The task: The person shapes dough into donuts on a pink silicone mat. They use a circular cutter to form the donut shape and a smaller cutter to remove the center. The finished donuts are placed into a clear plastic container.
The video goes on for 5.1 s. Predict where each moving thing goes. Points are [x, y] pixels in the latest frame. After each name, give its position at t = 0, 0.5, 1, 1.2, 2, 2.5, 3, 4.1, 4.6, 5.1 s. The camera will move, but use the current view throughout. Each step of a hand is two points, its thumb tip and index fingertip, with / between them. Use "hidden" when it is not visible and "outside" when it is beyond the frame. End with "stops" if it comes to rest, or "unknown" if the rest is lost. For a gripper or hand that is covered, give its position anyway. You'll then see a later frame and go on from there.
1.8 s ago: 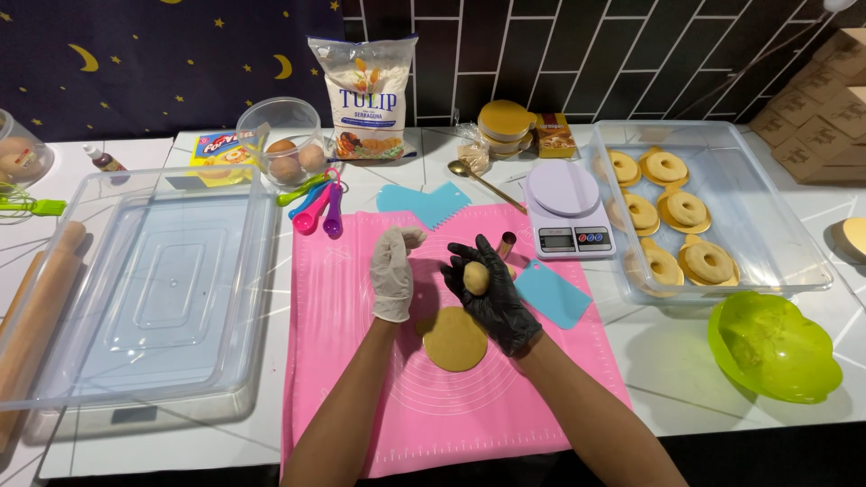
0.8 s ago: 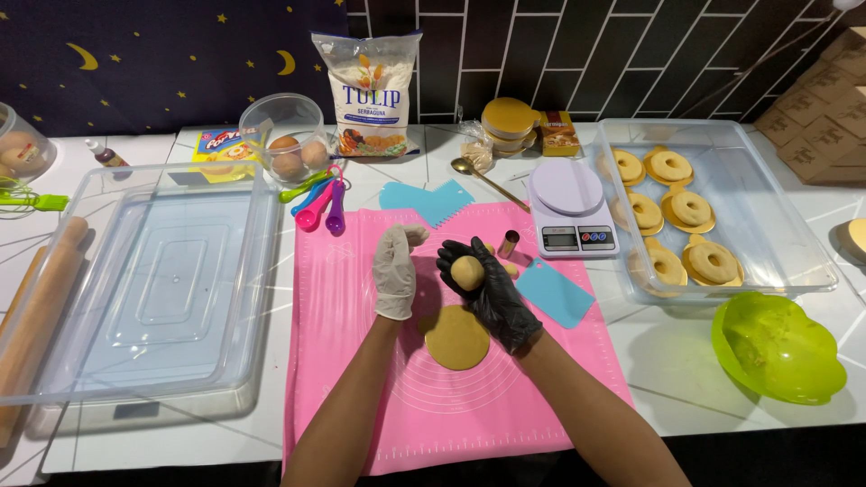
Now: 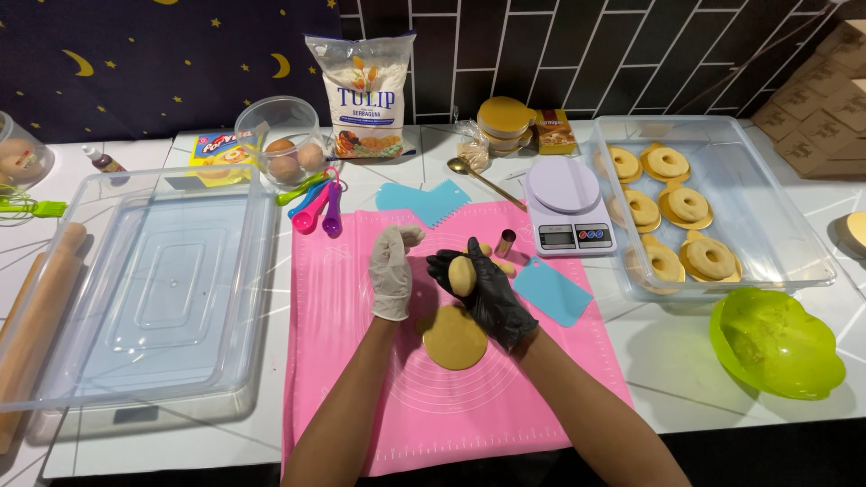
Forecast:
pale dough ball: [461, 276] [482, 292] [462, 263] [475, 274] [452, 260] [475, 279] [464, 277] [451, 264] [469, 277] [465, 278]
right hand: [469, 236]/[459, 252] [482, 234]/[467, 264] [465, 241]/[453, 244] [482, 236]/[453, 243] [461, 245]/[443, 239] [482, 242]/[465, 245] [476, 243]/[452, 250] [455, 238]/[437, 243] [476, 238]/[459, 243] [475, 244]/[453, 247]

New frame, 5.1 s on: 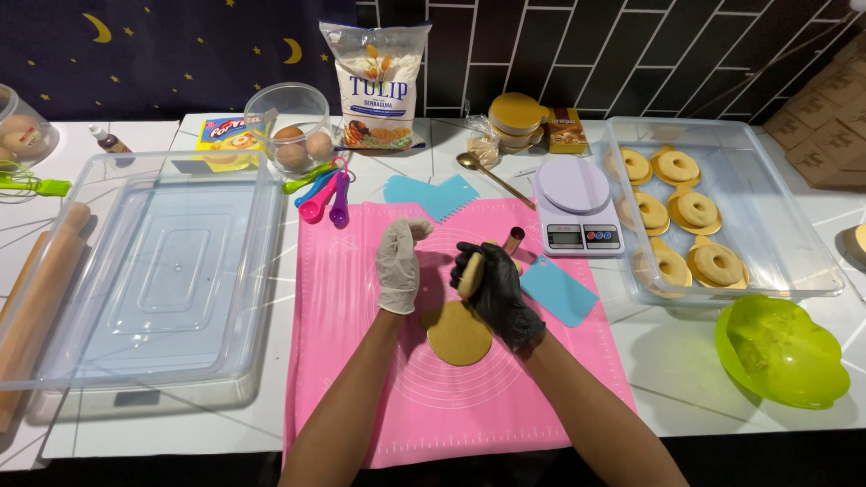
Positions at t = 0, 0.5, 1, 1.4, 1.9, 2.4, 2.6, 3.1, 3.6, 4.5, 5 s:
pale dough ball: [471, 275] [476, 270] [485, 287] [476, 275] [487, 292] [481, 266] [479, 267] [458, 270] [476, 268] [477, 274] [489, 290]
right hand: [483, 241]/[461, 243] [483, 236]/[466, 228] [496, 236]/[477, 261] [495, 233]/[460, 228] [497, 240]/[473, 263] [488, 236]/[474, 228] [487, 235]/[476, 232] [479, 242]/[460, 258] [493, 234]/[474, 230] [490, 237]/[459, 238] [509, 223]/[485, 270]

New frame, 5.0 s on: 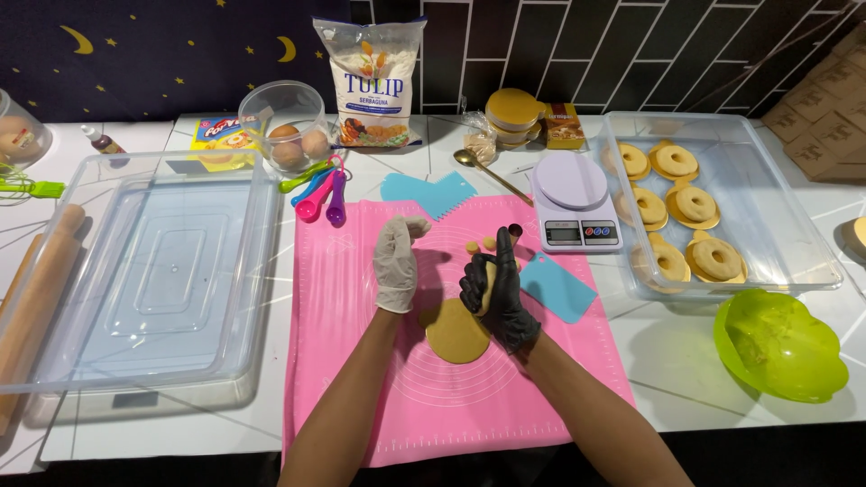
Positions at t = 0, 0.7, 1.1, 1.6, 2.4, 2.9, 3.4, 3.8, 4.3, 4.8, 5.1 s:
pale dough ball: [487, 287] [470, 261] [481, 292] [452, 260] [485, 287] [479, 268] [480, 291] [450, 258] [473, 266] [483, 292] [465, 265]
right hand: [506, 219]/[483, 267] [483, 233]/[466, 220] [495, 242]/[469, 280] [458, 231]/[453, 240] [494, 234]/[478, 276] [487, 229]/[459, 222] [486, 239]/[471, 276] [459, 240]/[443, 236] [492, 230]/[471, 227] [500, 233]/[480, 283] [470, 238]/[448, 236]

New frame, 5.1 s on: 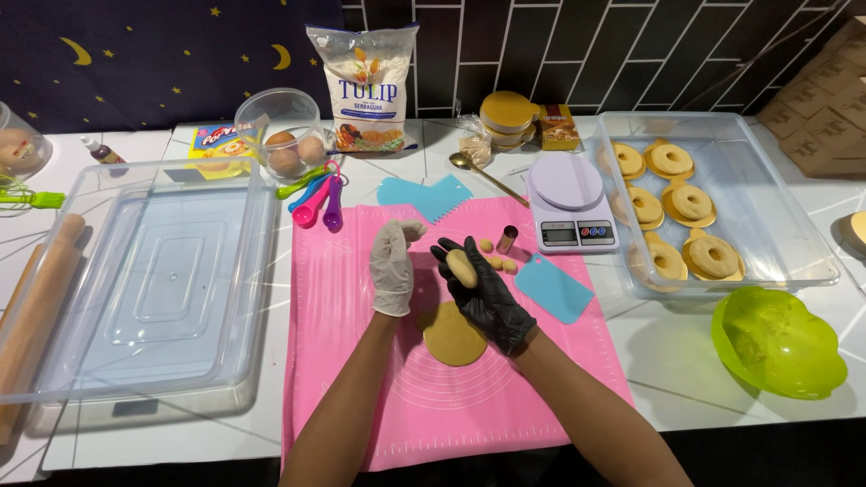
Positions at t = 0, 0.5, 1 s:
pale dough ball: [461, 268] [469, 290] [458, 260]
right hand: [466, 241]/[444, 240] [474, 238]/[458, 268] [462, 239]/[445, 232]

